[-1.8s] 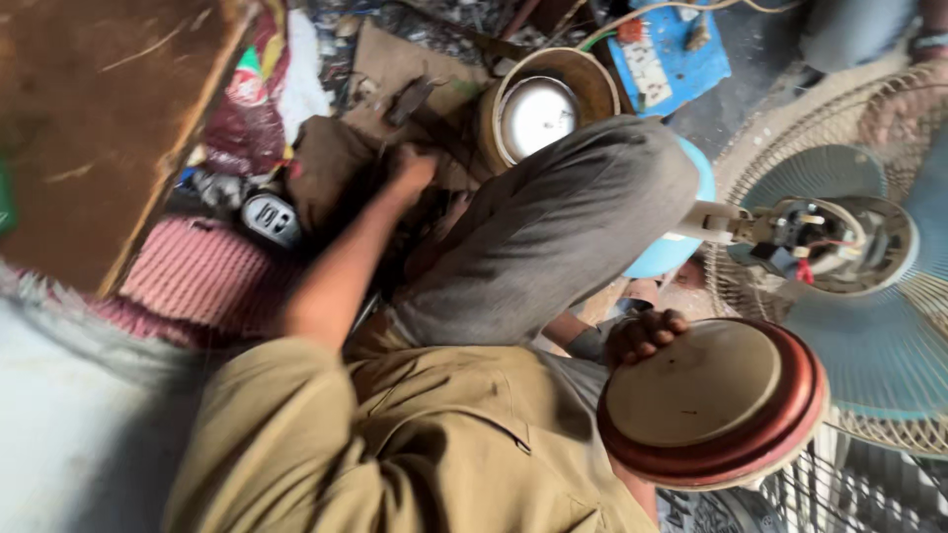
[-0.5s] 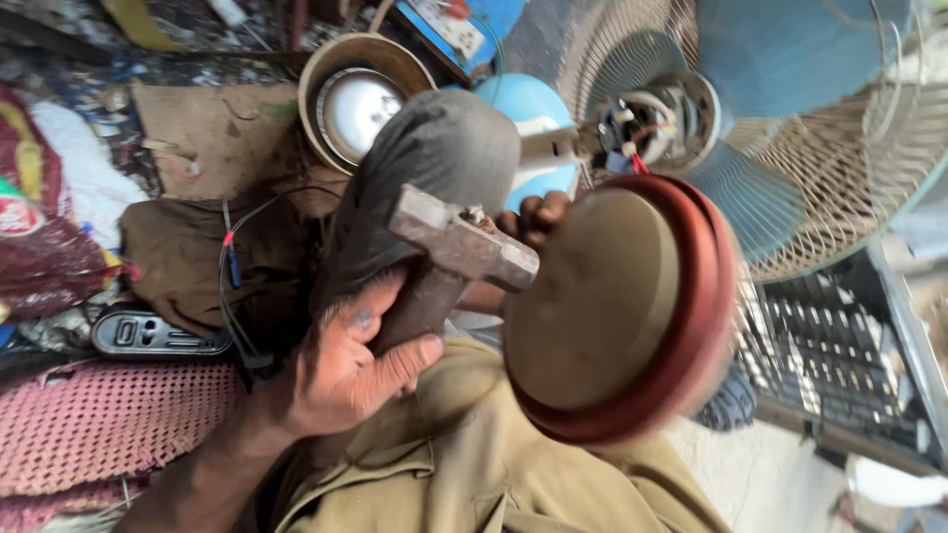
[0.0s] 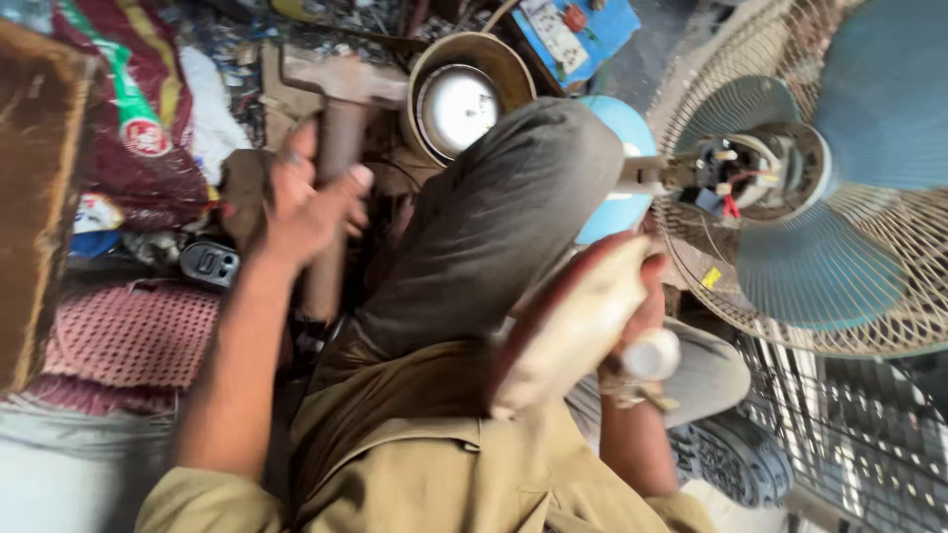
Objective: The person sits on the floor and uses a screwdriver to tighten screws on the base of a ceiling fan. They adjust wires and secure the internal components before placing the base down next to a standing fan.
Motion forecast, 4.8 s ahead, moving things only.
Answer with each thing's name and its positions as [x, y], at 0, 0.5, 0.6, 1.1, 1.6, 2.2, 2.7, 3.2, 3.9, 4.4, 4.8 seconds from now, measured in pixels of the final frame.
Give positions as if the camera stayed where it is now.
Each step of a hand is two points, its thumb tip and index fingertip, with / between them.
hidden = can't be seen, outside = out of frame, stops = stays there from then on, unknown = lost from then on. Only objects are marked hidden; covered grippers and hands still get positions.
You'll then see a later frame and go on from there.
cream and red ceiling fan motor housing: [570, 326] [521, 279] [520, 273] [545, 318] [747, 409] outside [513, 279] [540, 245] [639, 202] [723, 93] [665, 254]
hammer with wooden handle: [338, 155] [329, 223] [327, 221] [314, 237] [314, 237] [314, 237] [314, 237] [312, 225] [291, 177] [306, 218] [343, 220]
left hand: [366, 173]/[354, 129] [351, 225]/[339, 213] [349, 233]/[326, 219] [479, 259]/[508, 258] [547, 223]/[622, 202] [429, 403]/[555, 201] [477, 165]/[517, 141] [338, 253]/[346, 233] [335, 209]/[315, 184] [377, 187]/[369, 187] [384, 170]/[360, 157]
right hand: [623, 252]/[596, 243] [608, 287]/[608, 230] [541, 369]/[573, 256] [590, 393]/[649, 286] unknown

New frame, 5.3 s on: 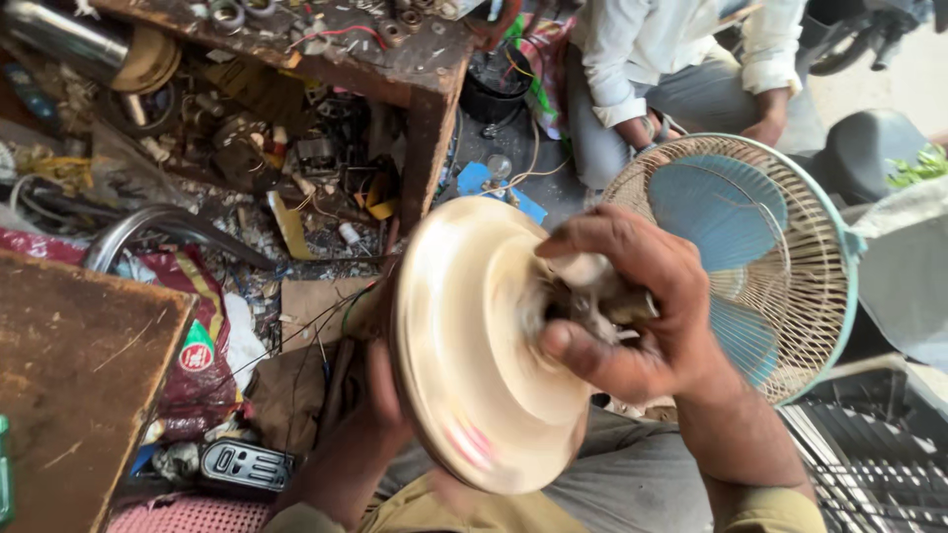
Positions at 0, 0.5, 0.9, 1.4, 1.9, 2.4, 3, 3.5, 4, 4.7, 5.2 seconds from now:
cream and red ceiling fan motor housing: [492, 343] [526, 341] [517, 333] [526, 324] [456, 325] [472, 313] [470, 308] [441, 397] [472, 358] [510, 398] [513, 396]
green-handled screwdriver with yellow shaft: [4, 452] [4, 452] [4, 452] [4, 452] [4, 452] hidden hidden hidden [373, 309] [605, 300] [616, 304]
left hand: [421, 294]/[463, 280] [445, 320]/[493, 295] [392, 320]/[460, 311] [383, 329]/[455, 292] [409, 323]/[414, 291] [353, 336]/[343, 332] [328, 429]/[317, 411] [151, 374]/[133, 378] [381, 345]/[352, 316] [545, 345]/[530, 338] [559, 362]/[562, 343]
right hand: [544, 339]/[550, 247] [526, 347]/[515, 248] [517, 339]/[514, 256] [542, 328]/[537, 255] [476, 333]/[491, 294] [498, 335]/[522, 305] [495, 329]/[523, 299] [469, 433]/[466, 374] [478, 347]/[489, 278] [595, 302]/[597, 276] [642, 300]/[629, 289]

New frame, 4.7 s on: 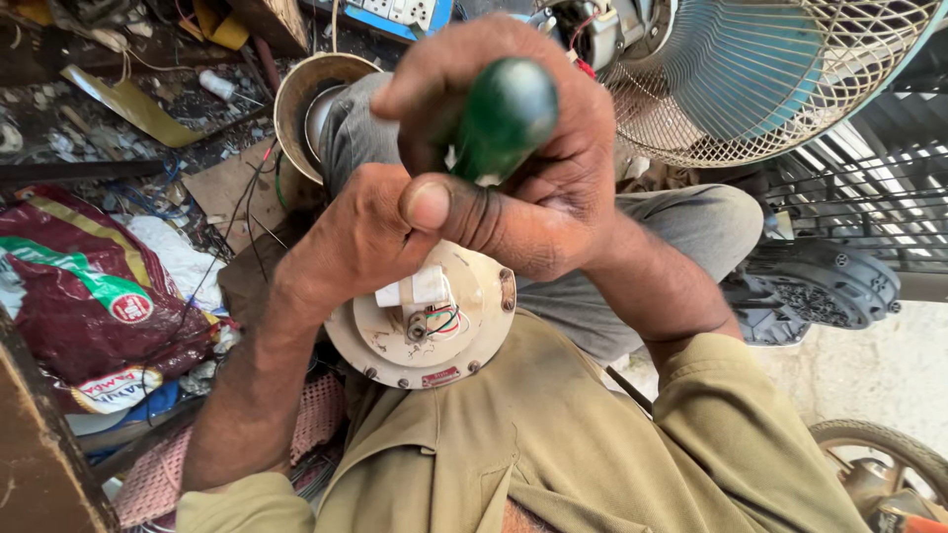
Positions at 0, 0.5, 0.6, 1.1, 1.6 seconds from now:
cream and red ceiling fan motor housing: [422, 303] [421, 307] [420, 307] [408, 298] [392, 278]
green-handled screwdriver with yellow shaft: [486, 148] [493, 161] [497, 171] [479, 242] [367, 170]
left hand: [452, 212]/[428, 209] [474, 235]/[471, 206] [472, 236]/[468, 203] [350, 240]/[345, 230] [324, 231]/[326, 225]
right hand: [435, 195]/[433, 127] [511, 179]/[496, 144] [533, 176]/[506, 150] [606, 225]/[523, 221] [645, 122]/[508, 160]

